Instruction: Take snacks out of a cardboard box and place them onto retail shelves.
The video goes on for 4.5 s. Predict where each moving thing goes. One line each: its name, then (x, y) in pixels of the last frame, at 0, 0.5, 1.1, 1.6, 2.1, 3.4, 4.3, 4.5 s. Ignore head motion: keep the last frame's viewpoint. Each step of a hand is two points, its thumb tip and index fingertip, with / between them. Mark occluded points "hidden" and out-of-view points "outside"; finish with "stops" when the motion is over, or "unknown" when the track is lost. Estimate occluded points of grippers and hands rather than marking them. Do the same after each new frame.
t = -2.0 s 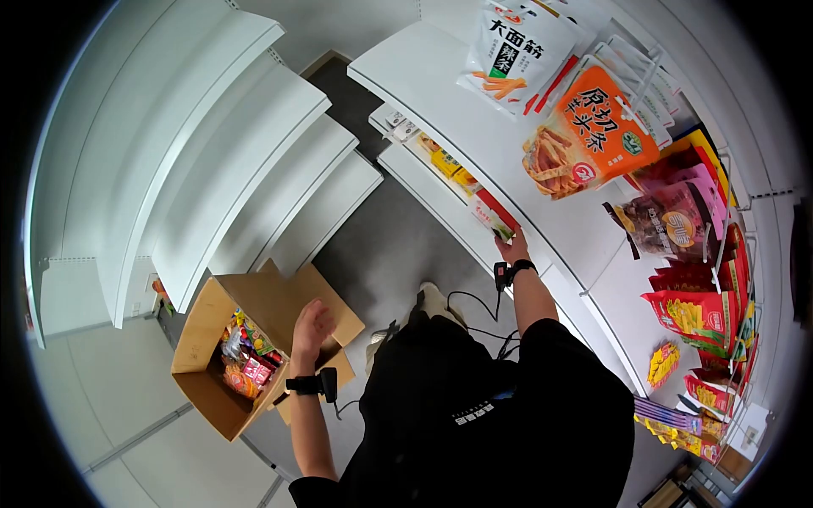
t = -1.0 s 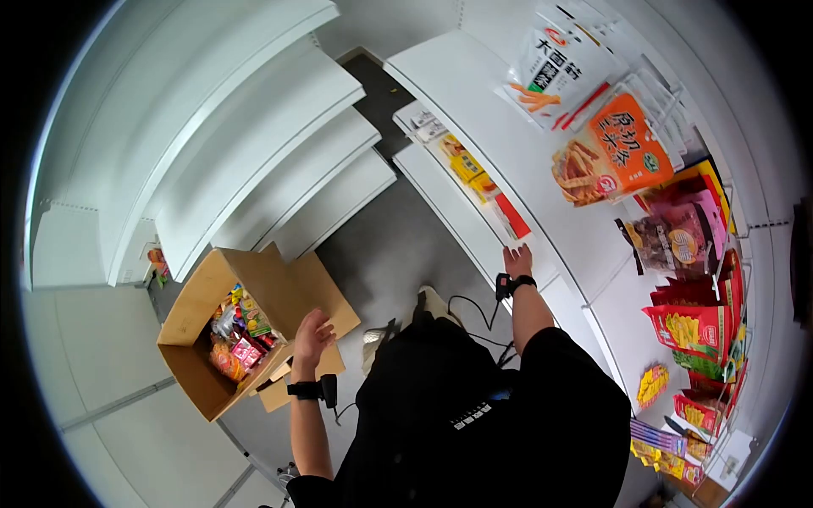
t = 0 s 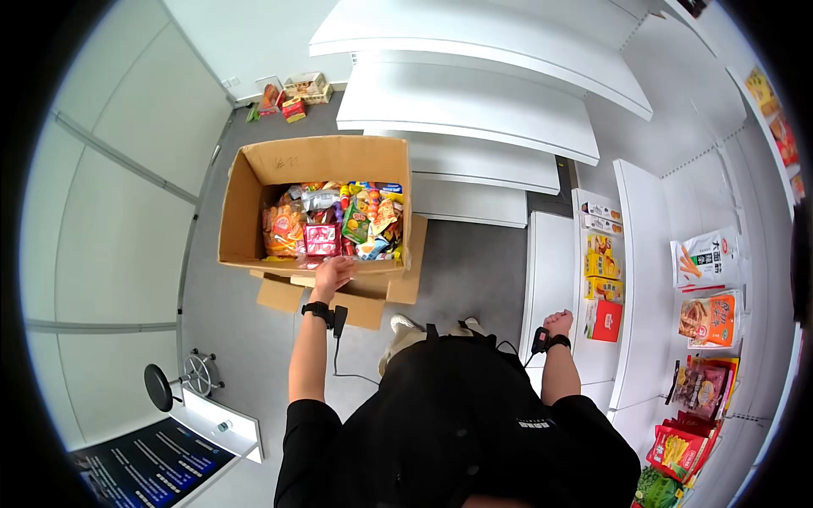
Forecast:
green cartoon snack box: (357, 218) (357, 218) (357, 218) (357, 218) (357, 218) (359, 196) (411, 242) (460, 271)
left hand: (338, 256)/(348, 258) (336, 258)/(345, 261) (335, 255)/(344, 258) (329, 223)/(336, 229) (344, 215)/(345, 224) (344, 219)/(348, 222) (386, 274)/(391, 270) (432, 301)/(437, 294)
right hand: (565, 308)/(561, 314) (513, 238)/(512, 248) (423, 192)/(415, 199) (407, 162)/(399, 174) (407, 161)/(401, 175) (397, 185)/(393, 195) (422, 261)/(416, 252) (472, 292)/(465, 280)

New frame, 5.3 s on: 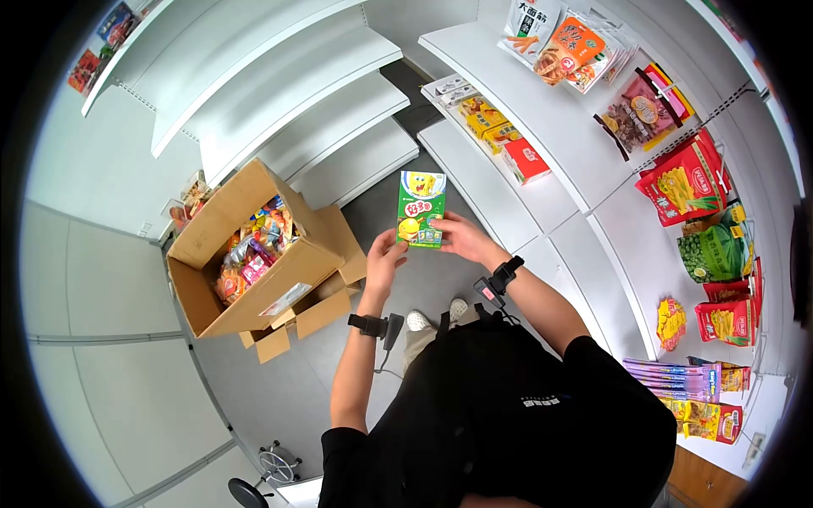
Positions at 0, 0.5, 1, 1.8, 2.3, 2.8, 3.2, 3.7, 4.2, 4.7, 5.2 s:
green cartoon snack box: (420, 210) (414, 212) (427, 198) (517, 200) (537, 197) (539, 185) stops
left hand: (403, 242)/(398, 231) (387, 246)/(384, 235) (401, 227)/(400, 218) (432, 202)/(431, 199) (435, 203)/(433, 202) (425, 198)/(423, 198) (389, 214)/(389, 211) (320, 249)/(324, 248) (269, 288)/(273, 283) (247, 291)/(252, 286) (230, 260)/(236, 256)
right hand: (434, 220)/(429, 215) (426, 225)/(421, 221) (437, 224)/(437, 214) (519, 208)/(516, 213) (538, 202)/(532, 205) (539, 187)/(535, 187) (510, 189)/(503, 190) (475, 182)/(468, 183) (401, 183)/(395, 186) (321, 172)/(317, 180) (261, 169)/(263, 180)

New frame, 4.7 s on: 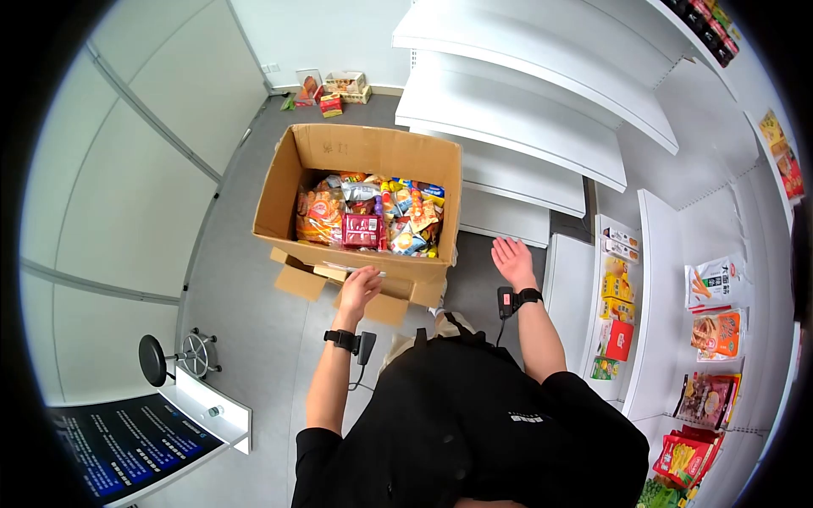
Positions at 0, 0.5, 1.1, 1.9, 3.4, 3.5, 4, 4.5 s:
yellow ball candy stick: (386, 193) (386, 193) (386, 193) (386, 191) (402, 175) (404, 178) (452, 210) (508, 275)
left hand: (369, 271)/(373, 267) (373, 221)/(378, 221) (391, 197)/(393, 201) (396, 189)/(395, 193) (389, 207)/(398, 210) (393, 214)/(402, 218) (427, 251)/(429, 259) (501, 287)/(502, 290)
right hand: (520, 239)/(507, 237) (471, 173)/(459, 180) (456, 156)/(448, 164) (454, 151)/(449, 162) (402, 184)/(395, 194) (401, 189)/(395, 197) (444, 223)/(437, 225) (508, 301)/(498, 297)

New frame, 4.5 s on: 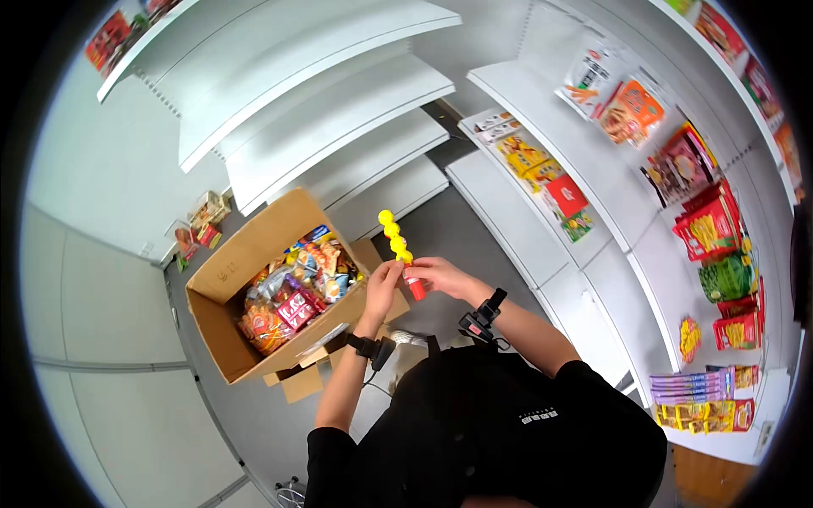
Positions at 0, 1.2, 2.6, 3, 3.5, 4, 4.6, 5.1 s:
yellow ball candy stick: (399, 249) (562, 290) (583, 276) (584, 259) (587, 241) stops
left hand: (398, 264)/(404, 264) (559, 301)/(556, 306) (529, 267)/(527, 271) (535, 268)/(533, 273) (529, 279)/(529, 283) (528, 271)/(528, 276) (465, 261)/(469, 264) (395, 285)/(401, 285)
right hand: (410, 270)/(404, 273) (566, 338)/(558, 336) (579, 289)/(573, 292) (579, 269)/(575, 274) (583, 244)/(580, 246) (591, 264)/(587, 261) (591, 278)/(586, 275) (554, 265)/(544, 266)

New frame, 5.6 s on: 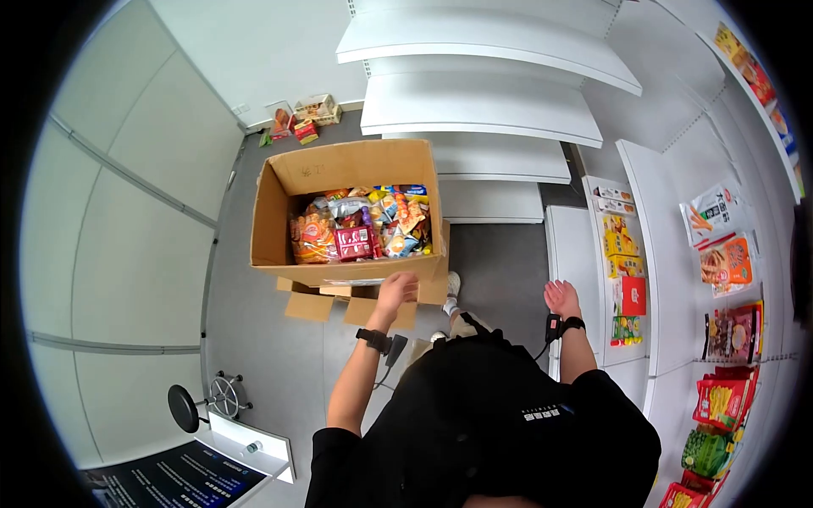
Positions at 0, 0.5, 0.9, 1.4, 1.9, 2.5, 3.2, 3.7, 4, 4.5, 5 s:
orange ball candy stick: (401, 210) (401, 210) (401, 210) (401, 210) (402, 205) (394, 190) (364, 195) (389, 198) (418, 201) (505, 236) (556, 310)
left hand: (409, 274)/(415, 274) (398, 227)/(402, 230) (396, 204)/(397, 210) (402, 206)/(402, 215) (414, 207)/(411, 212) (399, 187)/(401, 192) (344, 198)/(346, 198) (349, 203)/(360, 203) (378, 201)/(390, 208) (464, 219)/(468, 225) (523, 288)/(537, 295)
right hand: (565, 281)/(556, 280) (503, 202)/(496, 209) (436, 155)/(441, 167) (429, 164)/(432, 170) (430, 160)/(432, 167) (430, 160)/(434, 167) (432, 159)/(436, 177) (419, 164)/(424, 188) (460, 177)/(463, 203) (550, 230)/(543, 250) (590, 308)/(582, 329)

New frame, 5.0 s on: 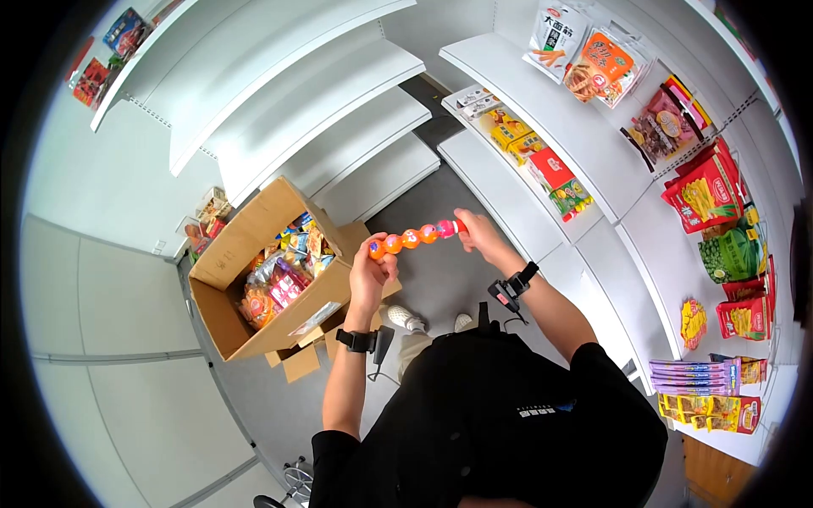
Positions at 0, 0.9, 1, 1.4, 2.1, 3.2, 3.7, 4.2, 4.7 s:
orange ball candy stick: (415, 237) (429, 245) (435, 244) (480, 250) (579, 242) (583, 218) (588, 225) stops
left hand: (364, 242)/(386, 238) (382, 239)/(397, 239) (389, 234)/(402, 236) (415, 233)/(426, 230) (495, 216)/(499, 217) (498, 223)/(501, 225) (470, 225)/(477, 225) (359, 264)/(370, 259) (305, 298)/(314, 291)
right hand: (460, 211)/(468, 234) (471, 253)/(467, 247) (476, 257)/(472, 252) (510, 264)/(503, 273) (578, 247)/(573, 250) (586, 223)/(583, 220) (581, 233)/(579, 232) (512, 215)/(509, 215) (428, 199)/(426, 200)

